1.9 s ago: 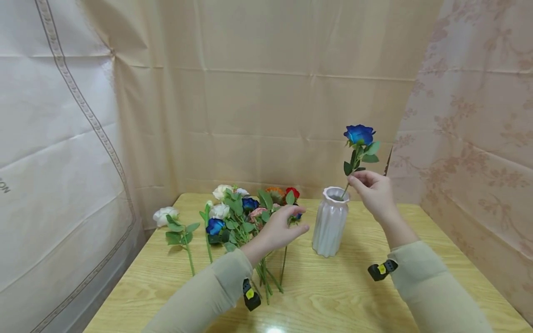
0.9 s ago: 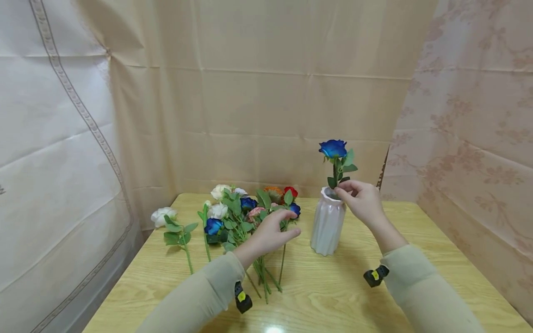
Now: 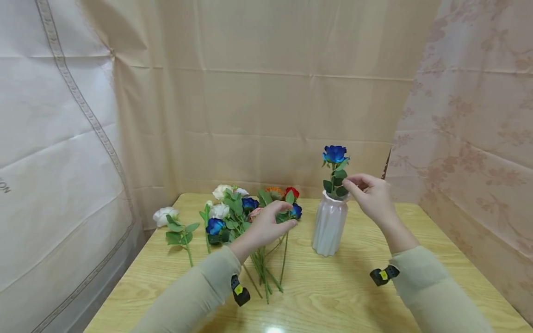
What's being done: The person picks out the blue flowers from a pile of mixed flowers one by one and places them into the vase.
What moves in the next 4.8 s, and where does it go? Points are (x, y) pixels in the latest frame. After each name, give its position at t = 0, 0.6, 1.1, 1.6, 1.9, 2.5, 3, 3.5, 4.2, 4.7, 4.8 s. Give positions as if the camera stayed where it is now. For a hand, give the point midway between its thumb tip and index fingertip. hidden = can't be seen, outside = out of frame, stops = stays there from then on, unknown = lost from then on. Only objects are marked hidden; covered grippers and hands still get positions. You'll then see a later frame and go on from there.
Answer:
left hand: (297, 214) (295, 215) (292, 221) (291, 226) (294, 226) (304, 219) (307, 213) (303, 205) (283, 209) (263, 212) (258, 213)
right hand: (346, 182) (352, 187) (351, 198) (346, 206) (342, 209) (334, 209) stops

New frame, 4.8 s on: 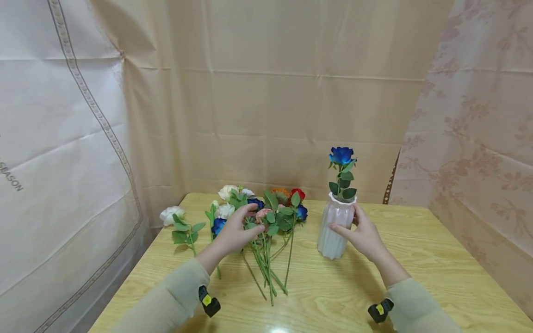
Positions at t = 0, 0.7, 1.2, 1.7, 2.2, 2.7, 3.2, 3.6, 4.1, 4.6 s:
blue rose: (218, 229) (218, 229) (218, 229) (218, 229) (218, 229) (218, 229) (218, 229) (218, 229) (218, 229) (228, 238)
white tulip bud with green stem: (211, 226) (211, 226) (211, 226) (199, 230) stops
left hand: (263, 214) (239, 234) (222, 249) (211, 250) (227, 230) (249, 222) (265, 220) (264, 218) (256, 215) (253, 235)

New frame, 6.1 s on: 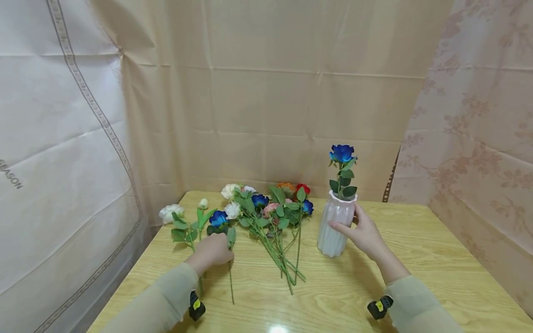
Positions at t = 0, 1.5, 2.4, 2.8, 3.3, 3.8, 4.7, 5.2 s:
blue rose: (222, 233) (220, 219) (217, 201) (219, 193) (222, 192) (238, 194) (259, 196) (261, 196)
left hand: (229, 256) (220, 241) (219, 224) (220, 219) (225, 217) (241, 220) (257, 224) (258, 223)

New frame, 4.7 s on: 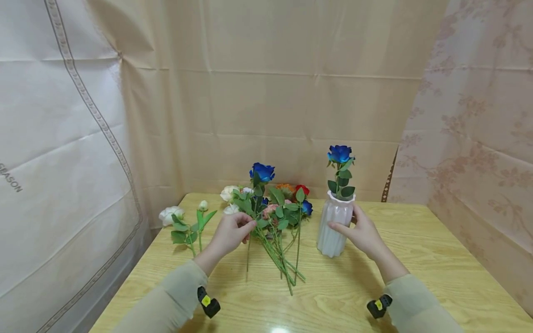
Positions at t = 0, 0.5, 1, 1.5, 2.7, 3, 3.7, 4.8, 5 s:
blue rose: (257, 196) (260, 195) (261, 195) (267, 195) (274, 201) (269, 199) (287, 202) (301, 203) (301, 203)
left hand: (256, 225) (257, 224) (258, 225) (261, 226) (273, 234) (273, 233) (277, 235) (291, 238) (292, 239)
right hand: (337, 210) (345, 207) (359, 198) (362, 197) (329, 212) (322, 215) (309, 218) (293, 223) (292, 223)

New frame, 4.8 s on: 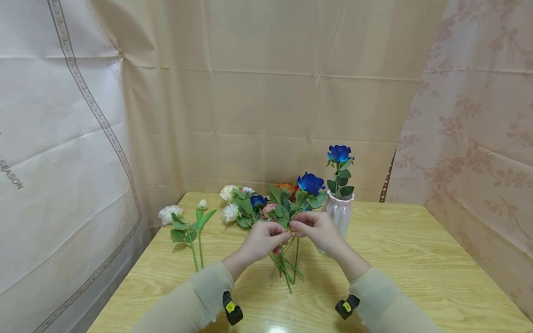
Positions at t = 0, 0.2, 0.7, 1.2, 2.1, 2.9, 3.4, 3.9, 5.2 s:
blue rose: (301, 203) (300, 202) (303, 202) (308, 200) (333, 188) (367, 168) (378, 157) (394, 145) (410, 126)
left hand: (291, 237) (292, 238) (292, 237) (284, 234) (267, 227) (289, 216) (297, 212) (301, 203) (311, 189)
right hand: (292, 222) (292, 222) (293, 222) (298, 219) (321, 209) (349, 190) (358, 177) (370, 164) (384, 145)

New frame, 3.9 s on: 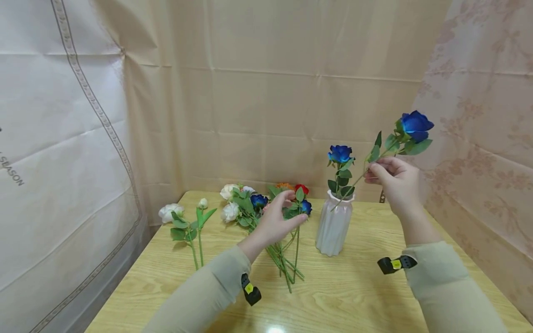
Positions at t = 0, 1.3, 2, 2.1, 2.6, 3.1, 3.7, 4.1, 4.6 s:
blue rose: (396, 145) (411, 127) (387, 145) (384, 147) (373, 163) (365, 169) (362, 170) (360, 169) (357, 170)
left hand: (302, 203) (312, 189) (314, 198) (314, 200) (313, 210) (309, 217) (309, 220) (309, 218) (312, 215)
right hand: (371, 164) (385, 145) (369, 162) (367, 165) (358, 178) (351, 187) (353, 187) (358, 181) (356, 182)

